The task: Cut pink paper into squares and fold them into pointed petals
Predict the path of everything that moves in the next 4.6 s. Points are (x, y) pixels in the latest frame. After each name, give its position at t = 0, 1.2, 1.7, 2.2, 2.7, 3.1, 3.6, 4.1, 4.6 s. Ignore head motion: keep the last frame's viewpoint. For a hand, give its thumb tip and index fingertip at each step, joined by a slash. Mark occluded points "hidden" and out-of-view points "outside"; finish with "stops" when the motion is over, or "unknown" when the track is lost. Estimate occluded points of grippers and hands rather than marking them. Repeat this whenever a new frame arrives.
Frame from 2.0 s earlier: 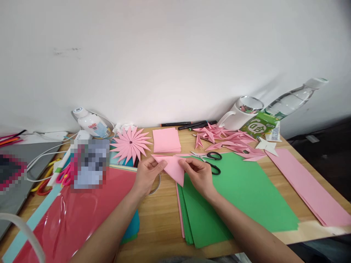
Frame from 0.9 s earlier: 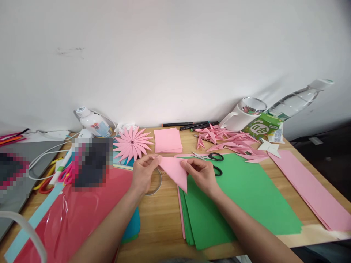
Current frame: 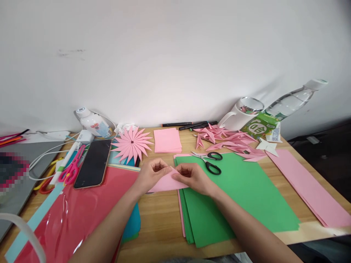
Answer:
pink paper square being folded: (168, 182) (167, 168) (168, 168) (169, 167) (193, 171) (201, 174) (198, 172) (203, 183) (207, 186)
left hand: (174, 169)/(168, 173) (165, 160)/(160, 167) (165, 160)/(159, 167) (165, 159)/(160, 165) (191, 162)/(184, 170) (198, 165)/(192, 173) (196, 165)/(193, 171) (202, 192)/(199, 196) (200, 184)/(198, 179)
right hand: (172, 178)/(176, 180) (183, 161)/(184, 162) (185, 158)/(185, 160) (189, 156)/(189, 157) (207, 162)/(202, 159) (208, 167)/(205, 165) (211, 167)/(207, 164) (217, 161)/(212, 161) (210, 182)/(202, 174)

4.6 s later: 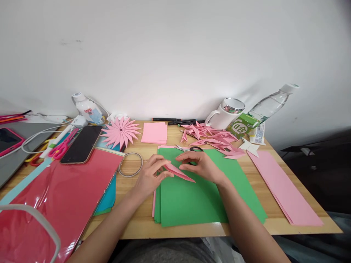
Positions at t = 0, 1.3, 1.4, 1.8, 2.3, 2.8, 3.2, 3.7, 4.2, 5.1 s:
pink paper square being folded: (178, 172) (169, 158) (170, 159) (173, 162) (172, 157) (170, 168) (171, 169) (171, 169) (172, 171) (172, 173)
left hand: (171, 170)/(171, 165) (165, 155)/(164, 147) (168, 159)/(166, 148) (166, 161)/(168, 155) (161, 157)/(169, 158) (173, 161)/(173, 157) (173, 159)/(174, 158) (173, 158)/(171, 159) (173, 159)/(169, 161) (175, 161)/(170, 162)
right hand: (180, 168)/(175, 162) (183, 154)/(178, 152) (178, 159)/(175, 156) (181, 158)/(180, 154) (188, 149)/(186, 150) (177, 160)/(180, 146) (176, 160)/(179, 152) (175, 160)/(179, 162) stops

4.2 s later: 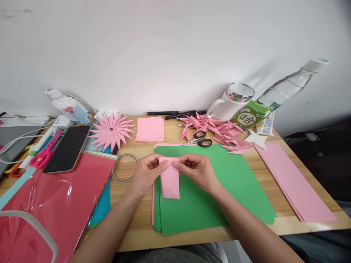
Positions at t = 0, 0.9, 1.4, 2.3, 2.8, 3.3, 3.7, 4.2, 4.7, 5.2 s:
pink paper square being folded: (170, 178) (171, 180) (175, 192) (168, 160) (169, 158) (170, 158) (170, 158) (177, 166) (178, 168) (173, 170)
left hand: (171, 163)/(167, 164) (173, 165)/(168, 166) (171, 169)/(172, 170) (152, 153)/(151, 153) (152, 152)/(151, 154) (153, 153)/(152, 153) (154, 153)/(153, 154) (160, 162)/(162, 168) (165, 166)/(172, 170) (169, 170)/(171, 172)
right hand: (172, 166)/(176, 168) (174, 164)/(176, 167) (170, 173)/(176, 163) (177, 160)/(181, 162) (182, 154)/(184, 156) (183, 152)/(184, 155) (185, 150)/(186, 156) (188, 158)/(191, 163) (188, 159)/(183, 160) (179, 170)/(179, 174)

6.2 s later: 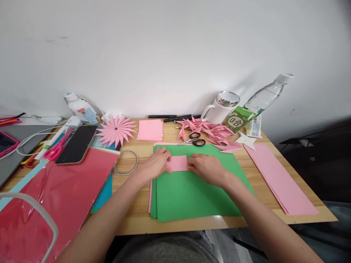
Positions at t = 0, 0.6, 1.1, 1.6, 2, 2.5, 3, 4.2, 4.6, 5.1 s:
pink paper square being folded: (178, 163) (166, 165) (167, 164) (171, 162) (164, 148) (161, 145) (158, 144) (163, 149) (161, 145) (158, 147)
left hand: (170, 170)/(169, 165) (165, 173)/(167, 164) (166, 172)/(161, 158) (168, 165)/(165, 156) (162, 149)/(161, 147) (159, 146)/(160, 146) (157, 145)/(158, 144) (160, 147)/(162, 149) (163, 152)/(166, 147) (159, 151)/(162, 143)
right hand: (191, 166)/(193, 170) (176, 169)/(172, 172) (176, 173)/(174, 173) (173, 165)/(173, 159) (168, 156)/(171, 145) (171, 153)/(174, 148) (174, 150)/(174, 145) (173, 150)/(175, 147) (175, 150)/(172, 148) (166, 167)/(166, 149)

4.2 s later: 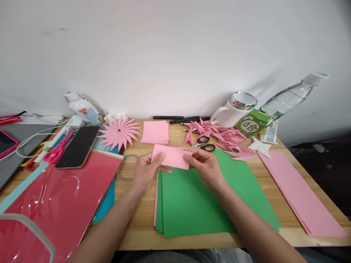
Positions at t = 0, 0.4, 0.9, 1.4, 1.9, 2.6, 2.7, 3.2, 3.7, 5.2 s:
pink paper square being folded: (172, 156) (169, 153) (167, 155) (171, 151) (169, 156) (168, 156) (168, 156) (167, 156) (161, 154) (166, 153)
black-handled scissors: (201, 145) (201, 145) (201, 145) (201, 145) (201, 145) (201, 145) (201, 145) (201, 145) (201, 150) (192, 153)
left hand: (168, 154)/(170, 156) (173, 162)/(175, 154) (169, 161)/(171, 150) (172, 158)/(171, 149) (172, 159)/(171, 157) (172, 160)/(175, 159) (173, 160)/(175, 160) (171, 158)/(172, 161) (163, 155)/(165, 163) (161, 149)/(165, 155)
right hand: (183, 158)/(184, 154) (185, 159)/(182, 157) (175, 178)/(176, 159) (178, 167)/(175, 155) (180, 165)/(177, 157) (181, 162)/(180, 157) (181, 162)/(180, 157) (204, 146)/(196, 142) (208, 152)/(200, 145) (183, 163)/(185, 150)

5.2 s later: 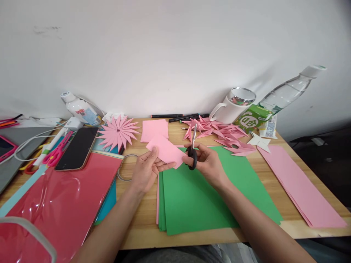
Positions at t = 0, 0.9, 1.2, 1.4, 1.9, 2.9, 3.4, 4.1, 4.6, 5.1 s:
pink paper square being folded: (166, 151) (164, 153) (160, 154) (161, 156) (164, 159) (164, 159) (163, 159) (165, 160) (163, 160) (159, 160)
black-handled scissors: (192, 150) (191, 154) (186, 165) (185, 167) (184, 168) (184, 168) (186, 163) (206, 145) stops
left hand: (160, 147)/(165, 153) (168, 157)/(165, 155) (164, 155)/(162, 152) (165, 157)/(164, 158) (167, 159)/(166, 162) (166, 159)/(165, 160) (167, 159)/(166, 160) (163, 154)/(166, 162) (165, 155)/(165, 152) (171, 160)/(160, 154)
right hand: (183, 161)/(185, 148) (182, 165)/(183, 150) (183, 178)/(178, 165) (179, 178)/(177, 172) (178, 178)/(177, 171) (178, 179)/(180, 173) (179, 171)/(180, 167) (208, 148)/(208, 138) (213, 148)/(206, 140) (213, 146)/(211, 143)

